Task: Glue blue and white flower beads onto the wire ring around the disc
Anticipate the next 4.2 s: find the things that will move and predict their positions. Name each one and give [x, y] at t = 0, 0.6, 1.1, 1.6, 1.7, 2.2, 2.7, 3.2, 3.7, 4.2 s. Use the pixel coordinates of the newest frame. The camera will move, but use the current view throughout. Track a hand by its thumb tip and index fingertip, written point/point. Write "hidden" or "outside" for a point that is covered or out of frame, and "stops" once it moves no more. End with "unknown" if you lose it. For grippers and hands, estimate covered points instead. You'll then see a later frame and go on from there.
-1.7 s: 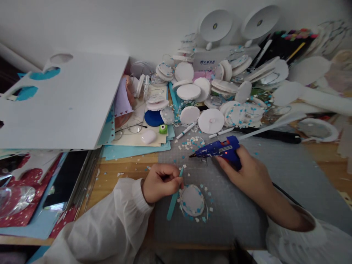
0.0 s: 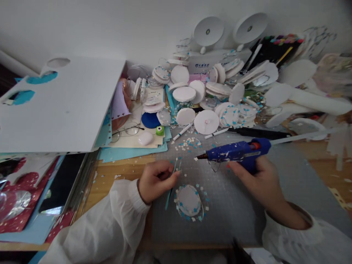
blue hot glue gun: [239, 153] [216, 143] [217, 139] [231, 156] [234, 158] [234, 156] [233, 159] [233, 160] [234, 171] [232, 176]
teal tweezers: [171, 186] [173, 183] [175, 166] [171, 163] [172, 164] [176, 168] [176, 169] [176, 169] [175, 170] [175, 167]
left hand: [179, 173]/[167, 181] [183, 175]/[171, 184] [179, 169]/[168, 181] [170, 157]/[170, 172] [175, 164]/[169, 173] [172, 168]/[179, 180] [175, 170]/[180, 183] [176, 172]/[178, 187] [178, 172]/[179, 182] [176, 169]/[178, 179]
right hand: [229, 160]/[237, 164] [212, 154]/[210, 162] [211, 151]/[210, 157] [216, 162]/[225, 171] [218, 163]/[227, 175] [220, 163]/[227, 173] [218, 165]/[228, 179] [218, 165]/[228, 177] [220, 172]/[226, 167] [220, 177]/[225, 171]

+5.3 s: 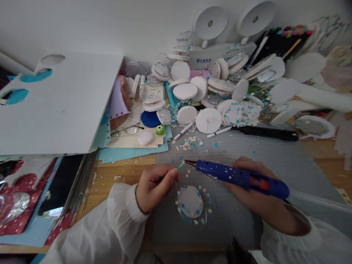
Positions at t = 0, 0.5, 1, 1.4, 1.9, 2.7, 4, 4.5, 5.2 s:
blue hot glue gun: [241, 177] [243, 170] [233, 157] [232, 157] [232, 157] [249, 147] [293, 154] stops
teal tweezers: [178, 169] [177, 167] [178, 167] [179, 167] [179, 168] [179, 168] [161, 191] [159, 195] [238, 146]
white flower bead: [183, 162] [184, 160] [184, 160] [184, 161] [185, 162] [185, 162] hidden hidden [200, 147]
left hand: [177, 169]/[179, 186] [176, 167]/[177, 185] [178, 167]/[178, 186] [178, 169]/[178, 187] [178, 169]/[178, 187] [177, 169]/[177, 187] [171, 164]/[177, 177] unknown
right hand: [224, 179]/[231, 172] [225, 170]/[232, 168] [222, 167]/[231, 175] [223, 168]/[231, 174] [225, 168]/[232, 174] [234, 156]/[245, 158] [190, 210]/[181, 198] [158, 201]/[159, 197] [217, 151]/[222, 149]

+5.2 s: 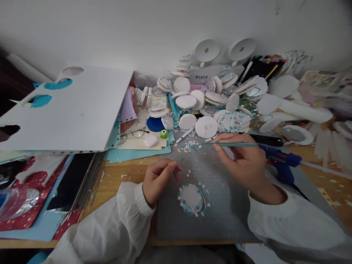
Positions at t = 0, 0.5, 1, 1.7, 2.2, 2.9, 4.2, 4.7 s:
teal tweezers: [230, 144] [223, 160] [219, 163] [218, 163] [218, 163] [213, 162] [220, 148] [227, 148]
white flower bead: [200, 146] [200, 177] [197, 178] [197, 178] [197, 178] [196, 179] [196, 179] hidden
left hand: [177, 162]/[182, 172] [191, 183]/[185, 193] [190, 181]/[184, 191] [191, 182]/[184, 191] [191, 181]/[184, 190] [191, 181]/[184, 191] [191, 180]/[182, 190] [183, 169]/[180, 184]
right hand: [214, 149]/[217, 147] [217, 165]/[220, 163] [212, 170]/[214, 166] [211, 170]/[213, 167] [211, 170]/[213, 167] [209, 167]/[210, 164] [218, 149]/[220, 148] [216, 148]/[222, 148]

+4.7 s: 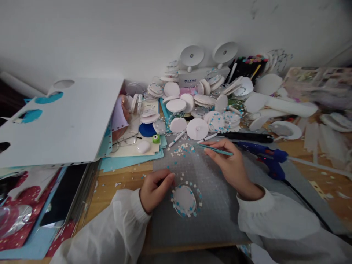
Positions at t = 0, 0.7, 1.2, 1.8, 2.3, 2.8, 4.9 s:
teal tweezers: [216, 150] [209, 155] [201, 158] [208, 171] [206, 170] [205, 173] [161, 197]
blue flower bead: hidden hidden [183, 156] [179, 168] [178, 171] [177, 177] [165, 166]
left hand: [174, 174]/[173, 189] [166, 173]/[169, 178] [165, 178]/[165, 184] [178, 178]/[180, 175] [176, 179]/[180, 180] [177, 179]/[179, 181] [164, 171]/[165, 187]
right hand: [206, 150]/[211, 150] [201, 156]/[205, 156] [196, 159]/[198, 159] [200, 172]/[208, 173] [199, 173]/[207, 171] [197, 175]/[205, 175] [273, 196]/[278, 194]

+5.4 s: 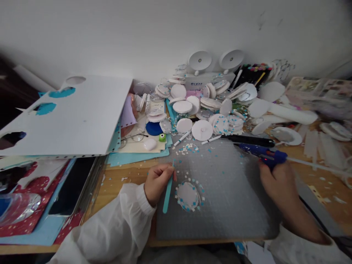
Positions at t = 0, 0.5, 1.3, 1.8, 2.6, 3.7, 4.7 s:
blue hot glue gun: [266, 154] [233, 141] [215, 158] [215, 158] [216, 160] [273, 157] [273, 157]
blue flower bead: [174, 162] [177, 162] [183, 168] [183, 169] [182, 169] [176, 165] hidden
left hand: [174, 167]/[173, 182] [177, 169]/[176, 186] [184, 173]/[177, 193] [184, 175]/[177, 194] [184, 174]/[177, 193] [177, 172]/[179, 187] unknown
right hand: [258, 162]/[266, 166] [222, 152]/[231, 157] [212, 166]/[219, 172] [212, 166]/[218, 169] [212, 166]/[217, 169] [266, 180]/[281, 177] [181, 174]/[174, 174]

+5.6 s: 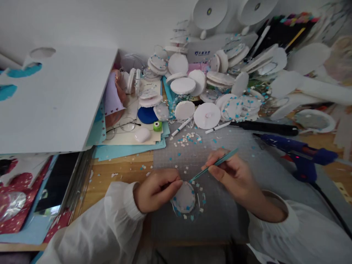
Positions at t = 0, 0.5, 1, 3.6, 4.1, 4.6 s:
teal tweezers: [214, 164] [212, 166] [212, 164] [219, 155] stops
right hand: [209, 166]/[209, 166] [205, 167]/[206, 167] [205, 166]/[206, 165] [215, 156]/[220, 162] [214, 155]/[219, 162] [213, 152]/[214, 155]

